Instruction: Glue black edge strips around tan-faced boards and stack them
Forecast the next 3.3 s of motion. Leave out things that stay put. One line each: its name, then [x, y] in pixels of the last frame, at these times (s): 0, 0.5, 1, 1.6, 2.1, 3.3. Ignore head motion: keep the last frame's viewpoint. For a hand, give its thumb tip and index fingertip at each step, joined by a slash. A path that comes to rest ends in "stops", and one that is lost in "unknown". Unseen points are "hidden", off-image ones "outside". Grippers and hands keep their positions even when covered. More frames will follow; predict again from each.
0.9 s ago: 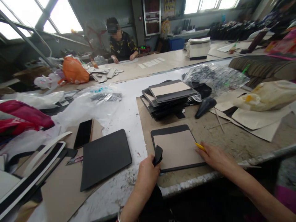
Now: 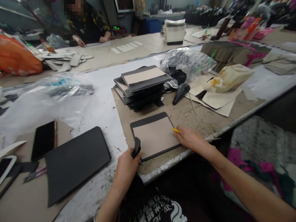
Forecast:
bunch of black edge strips: [136, 149] [136, 147] [138, 147] [138, 148] [138, 146] [147, 151]
left hand: [140, 151]/[139, 156] [140, 151]/[139, 155] [139, 153]/[139, 155] [139, 152]/[139, 155] [140, 151]/[139, 155] [135, 156]/[141, 154]

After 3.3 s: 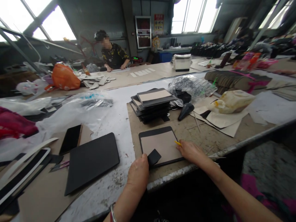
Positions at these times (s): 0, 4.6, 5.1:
yellow-handled glue brush: [182, 146] [255, 112] [170, 138]
bunch of black edge strips: [152, 160] hidden [130, 181]
right hand: [179, 146]/[180, 148] [261, 108]/[257, 109] [170, 132]/[170, 136]

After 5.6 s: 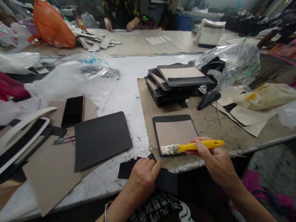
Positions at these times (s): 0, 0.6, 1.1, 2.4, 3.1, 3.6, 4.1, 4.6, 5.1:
yellow-handled glue brush: [192, 147] [217, 151] [245, 155] [234, 153] [195, 153] [236, 155] [198, 157] [235, 156] [191, 155]
right hand: [196, 140]/[192, 142] [222, 146]/[218, 147] [248, 150]/[243, 150] [236, 151]/[230, 150] [198, 148]/[194, 149] [238, 149]/[235, 151] [204, 151]/[199, 151] [239, 150]/[236, 151] [197, 151]/[192, 151]

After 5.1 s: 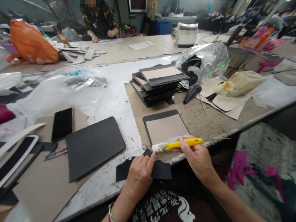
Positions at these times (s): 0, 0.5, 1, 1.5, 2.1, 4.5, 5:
yellow-handled glue brush: [178, 144] [272, 147] [227, 140] [230, 129] [183, 162] hidden hidden
bunch of black edge strips: [144, 169] [150, 173] [152, 165] [149, 160] [162, 169] hidden hidden
left hand: [148, 164]/[156, 153] [151, 169]/[158, 158] [161, 165]/[162, 166] [160, 159]/[161, 159] [180, 174]/[181, 180] unknown
right hand: [181, 139]/[179, 140] [275, 137]/[254, 139] [232, 128]/[222, 134] [235, 118]/[224, 124] [172, 162]/[178, 169] unknown

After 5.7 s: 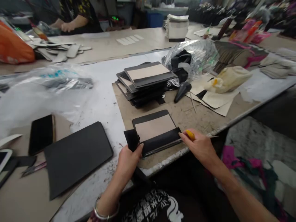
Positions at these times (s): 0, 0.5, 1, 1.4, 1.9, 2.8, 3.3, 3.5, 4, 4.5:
yellow-handled glue brush: [191, 135] [187, 136] [186, 136] [185, 136] [185, 136] [184, 135] [184, 134] [186, 133] [189, 136] [169, 150]
bunch of black edge strips: [132, 142] [135, 141] [137, 143] [135, 142] [136, 142] [136, 142] [136, 141] [136, 140] [133, 142] [141, 160]
left hand: [142, 144]/[140, 151] [143, 145]/[142, 149] [143, 145]/[142, 147] [142, 146]/[141, 149] [143, 145]/[141, 148] [143, 146]/[141, 148] [143, 145]/[141, 148] [143, 146]/[141, 149] [139, 146]/[139, 149] [135, 166]/[141, 149]
right hand: [181, 133]/[184, 137] [179, 137]/[183, 140] [179, 136]/[182, 138] [178, 137]/[182, 137] [178, 137]/[183, 139] [178, 136]/[182, 138] [178, 136]/[181, 137] [178, 136]/[181, 135] [183, 137]/[185, 137] [153, 151]/[155, 148]

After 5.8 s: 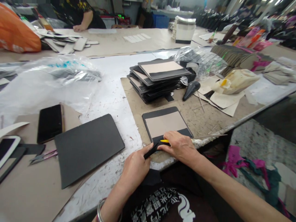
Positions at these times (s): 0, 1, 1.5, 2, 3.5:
yellow-handled glue brush: [181, 142] [187, 146] [188, 146] [188, 143] [199, 139]
bunch of black edge strips: [152, 152] [154, 161] [156, 167] [159, 163] [139, 151]
single black edge strip: [172, 136] [172, 136] [172, 136] [172, 136] [167, 141]
left hand: [147, 156]/[154, 144] [144, 165]/[151, 146] [141, 170]/[153, 152] [144, 164]/[156, 147] [146, 148]/[145, 160]
right hand: [159, 146]/[166, 141] [172, 146]/[168, 136] [172, 145]/[168, 136] [171, 141]/[174, 141] [191, 136]/[189, 135]

